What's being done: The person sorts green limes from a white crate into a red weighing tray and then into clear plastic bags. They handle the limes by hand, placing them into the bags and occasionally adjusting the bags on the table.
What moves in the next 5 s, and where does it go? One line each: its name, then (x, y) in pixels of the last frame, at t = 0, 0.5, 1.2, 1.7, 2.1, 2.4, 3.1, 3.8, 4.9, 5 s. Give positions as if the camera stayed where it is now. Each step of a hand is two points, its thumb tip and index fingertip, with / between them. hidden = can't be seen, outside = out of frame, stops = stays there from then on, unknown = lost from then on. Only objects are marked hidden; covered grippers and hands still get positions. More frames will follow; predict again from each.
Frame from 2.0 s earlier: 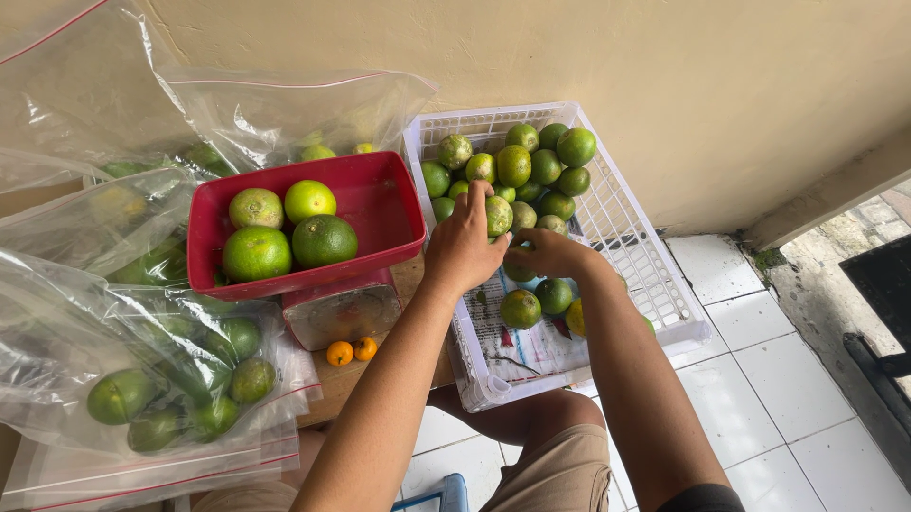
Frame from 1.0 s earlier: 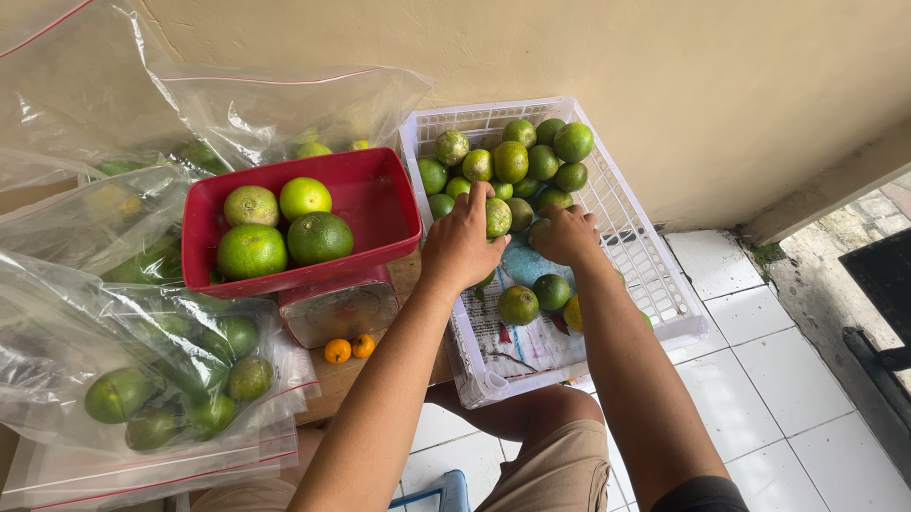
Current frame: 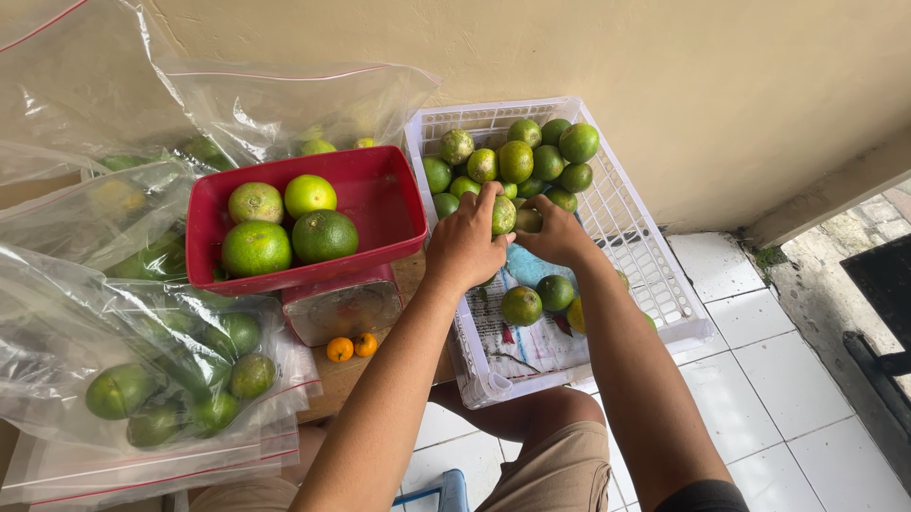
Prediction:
dull green scarred lime: (531, 220) (529, 215) (532, 214) (531, 213) (532, 213) (533, 212) (529, 205) stops
left hand: (507, 239)/(498, 195) (506, 243)/(497, 197) (505, 244)/(498, 199) (506, 246)/(499, 201) (505, 245)/(500, 201) (505, 245)/(499, 201) (504, 239)/(501, 196) (512, 236)/(507, 206) (515, 234)/(505, 215) (515, 235)/(505, 216)
right hand: (509, 236)/(525, 209) (534, 186)/(526, 206) (524, 189)/(528, 207) (527, 188)/(521, 195) (522, 188)/(523, 197) (526, 189)/(527, 200) (515, 198)/(520, 181) (531, 182)/(533, 179) (541, 182)/(534, 181) (539, 185)/(534, 183)

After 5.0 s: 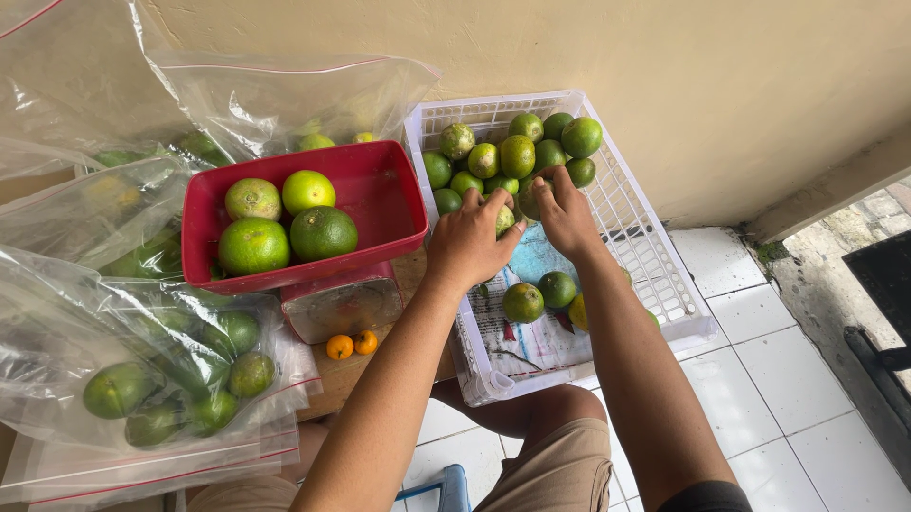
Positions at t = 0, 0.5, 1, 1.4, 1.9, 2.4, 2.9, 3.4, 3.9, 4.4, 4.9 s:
dull green scarred lime: (535, 198) (535, 198) (536, 198) (535, 198) (535, 197) (537, 198) (539, 198) (537, 208) (524, 256) (522, 263) (517, 263)
left hand: (517, 231)/(507, 212) (518, 233)/(507, 212) (519, 233)/(507, 212) (517, 235)/(507, 214) (520, 225)/(507, 210) (518, 207)/(506, 207) (512, 201)/(504, 205) (518, 206)/(504, 210) stops
right hand: (541, 180)/(536, 179) (539, 181)/(537, 179) (540, 177)/(538, 178) (535, 179)/(536, 179) (538, 177)/(538, 179) (552, 170)/(531, 177) (561, 166)/(533, 180) (538, 176)/(531, 201) (514, 253)/(513, 239) (513, 259)/(513, 250) (506, 239)/(511, 224)

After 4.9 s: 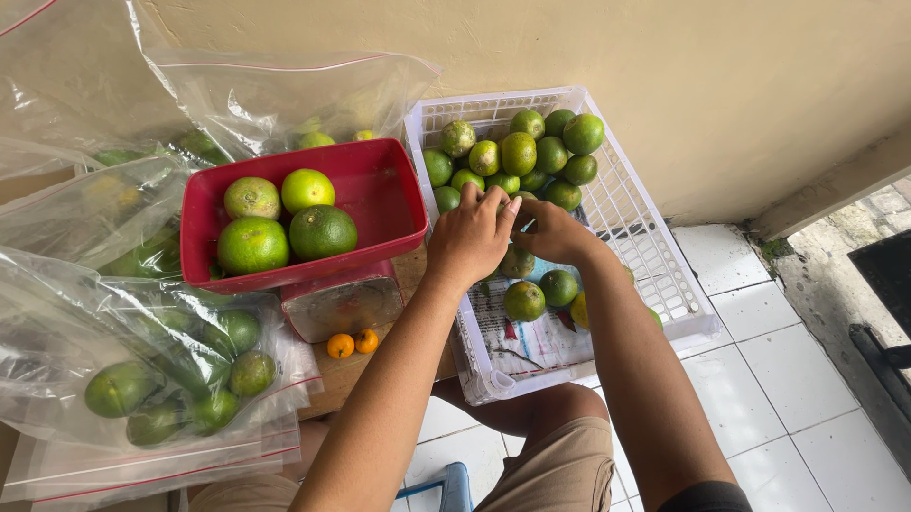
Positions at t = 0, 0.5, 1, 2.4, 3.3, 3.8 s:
left hand: (516, 206)/(504, 209) (516, 204)/(502, 208) (518, 204)/(497, 200) (516, 198)/(494, 189) (499, 193)/(492, 186) (506, 199)/(492, 184)
right hand: (506, 237)/(511, 222) (505, 247)/(503, 217) (501, 251)/(498, 227) (503, 220)/(501, 205) (508, 212)/(501, 200) (521, 189)/(508, 193)

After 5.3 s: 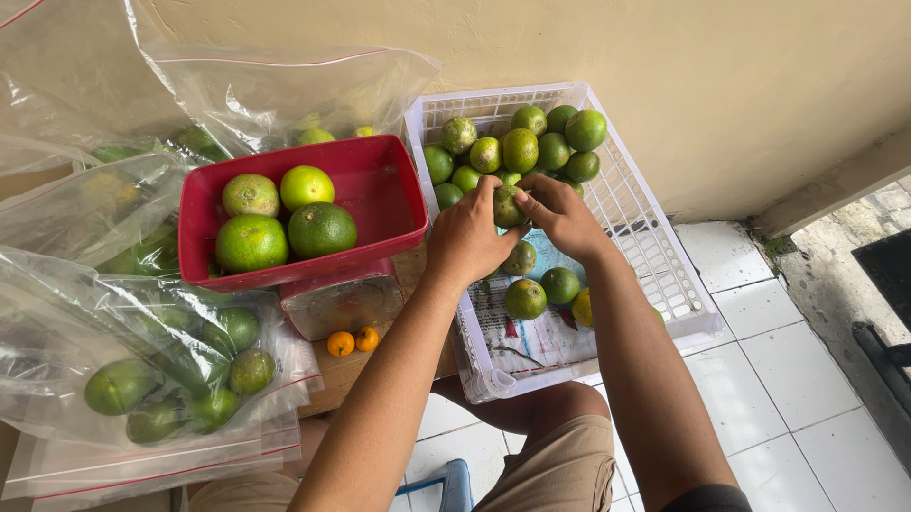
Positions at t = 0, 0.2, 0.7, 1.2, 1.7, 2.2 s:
dull green scarred lime: (518, 257) (518, 257) (518, 257) (520, 250) (548, 191) (545, 175)
right hand: (515, 190)/(512, 196) (521, 184)/(512, 197) (537, 180)/(520, 184) (510, 277)/(521, 239) (529, 204)/(554, 173) (522, 180)/(551, 146)

